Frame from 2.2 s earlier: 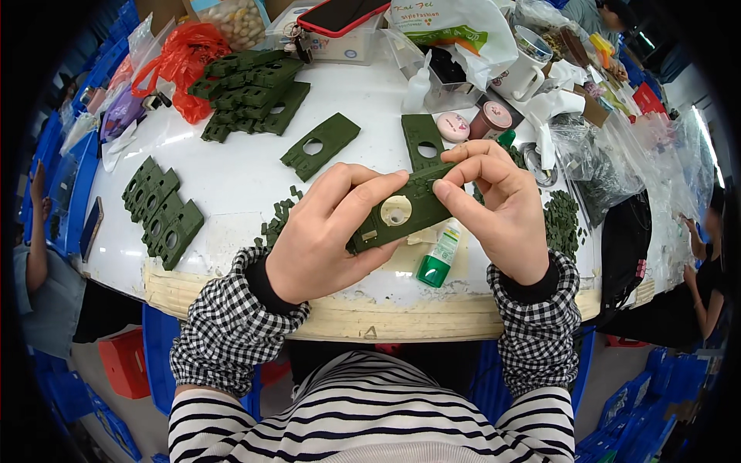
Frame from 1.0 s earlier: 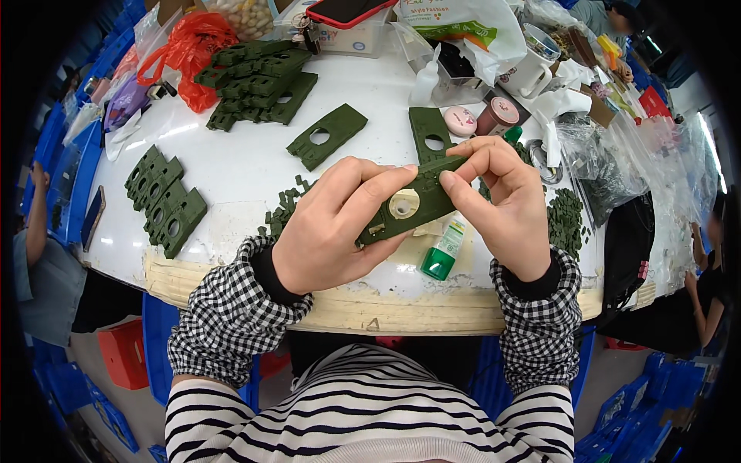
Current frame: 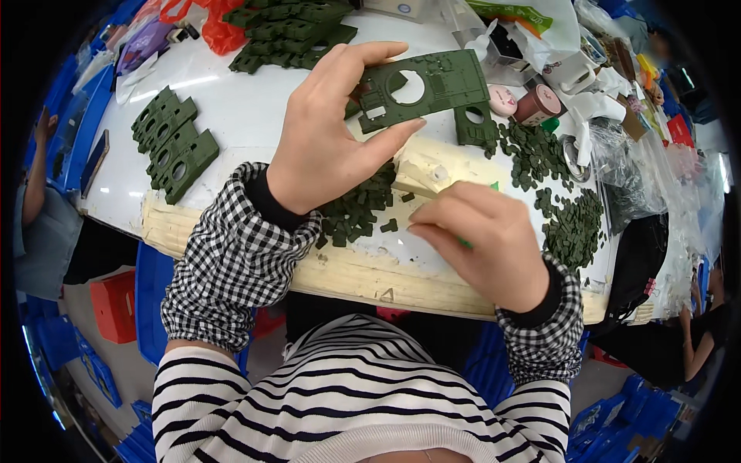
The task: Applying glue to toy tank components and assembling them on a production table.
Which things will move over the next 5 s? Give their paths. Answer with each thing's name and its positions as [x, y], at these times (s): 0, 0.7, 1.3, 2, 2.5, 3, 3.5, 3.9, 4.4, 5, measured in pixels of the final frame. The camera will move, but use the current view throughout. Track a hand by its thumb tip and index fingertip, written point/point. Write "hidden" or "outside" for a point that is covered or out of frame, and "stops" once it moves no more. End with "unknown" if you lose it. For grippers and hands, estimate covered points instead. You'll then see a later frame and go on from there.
green toy tank hull: [421, 87] [418, 87] [460, 160] [459, 203] [455, 221] [454, 221] [452, 220] [452, 221] [399, 261] [432, 154]
small green plastic hatch piece: hidden hidden [505, 158] [459, 188] [443, 202] [442, 201] [440, 201] [439, 201] hidden hidden
left hand: [404, 118]/[404, 51] [407, 125]/[391, 58] [433, 198]/[441, 114] [441, 228]/[467, 145] [435, 239]/[469, 164] [434, 240]/[470, 163] [436, 240]/[470, 162] [435, 244]/[470, 162] [419, 217]/[471, 158] [436, 234]/[467, 129]
right hand: [429, 229]/[433, 222] [392, 238]/[390, 230] [517, 168]/[516, 149] [471, 196]/[476, 186] [459, 212]/[467, 203] [457, 212]/[465, 203] [455, 209]/[465, 202] [453, 210]/[466, 202] [471, 252]/[483, 153] [455, 224]/[506, 170]

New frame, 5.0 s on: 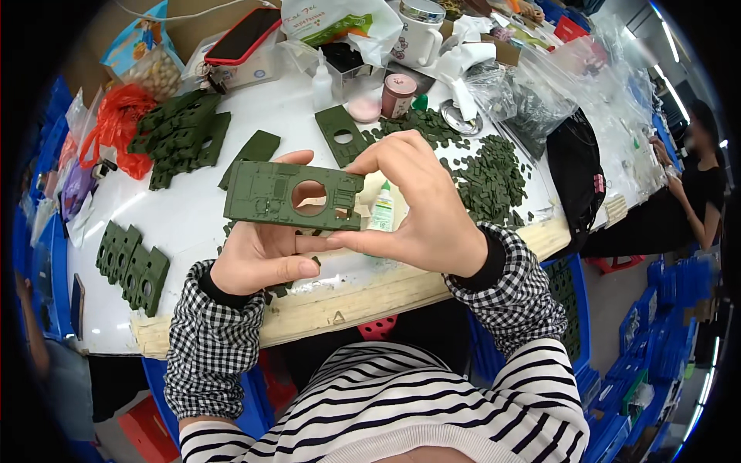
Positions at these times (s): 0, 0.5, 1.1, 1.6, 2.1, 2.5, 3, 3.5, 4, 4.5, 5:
green toy tank hull: [294, 196] [284, 199] [285, 197] [269, 178] [278, 183] [281, 186] [282, 187] [282, 187] [281, 186] [272, 188] [318, 210]
small green plastic hatch piece: hidden hidden [465, 163] [341, 163] [333, 187] [327, 198] [326, 201] [326, 202] [325, 199] [321, 203] hidden
left hand: [320, 253]/[320, 159] [310, 228]/[307, 172] [310, 225]/[309, 168] [293, 199]/[287, 145] [302, 205]/[294, 153] [306, 211]/[299, 156] [309, 212]/[304, 157] [309, 217]/[302, 157] [304, 213]/[301, 153] [295, 216]/[299, 149] [283, 208]/[337, 207]
right hand: [343, 237]/[359, 173] [475, 168]/[476, 163] [469, 164]/[473, 165] [357, 158]/[351, 152] [346, 187]/[348, 180] [339, 201]/[342, 193] [339, 203]/[343, 196] [340, 202]/[348, 193] [343, 194]/[344, 182] [348, 209]/[329, 185] [347, 160]/[336, 149]

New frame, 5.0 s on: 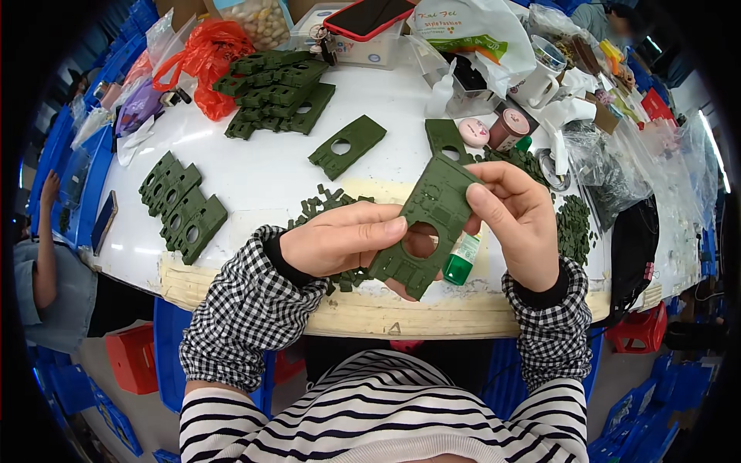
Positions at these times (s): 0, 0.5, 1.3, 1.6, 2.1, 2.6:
green toy tank hull: [427, 226] [417, 179] [271, 178] stops
green toy tank hull: [201, 228] [201, 228] [201, 228] [201, 232] [390, 144] [407, 154]
left hand: [402, 215]/[438, 226] [396, 219]/[396, 156] [242, 207]/[222, 187] [199, 251]/[186, 242] [358, 163]/[358, 96] [389, 180]/[387, 127]
right hand: [474, 189]/[459, 171] [472, 174]/[463, 166] [480, 171]/[475, 157] [537, 133]/[530, 126] [487, 178]/[490, 172] [498, 169]/[499, 163]

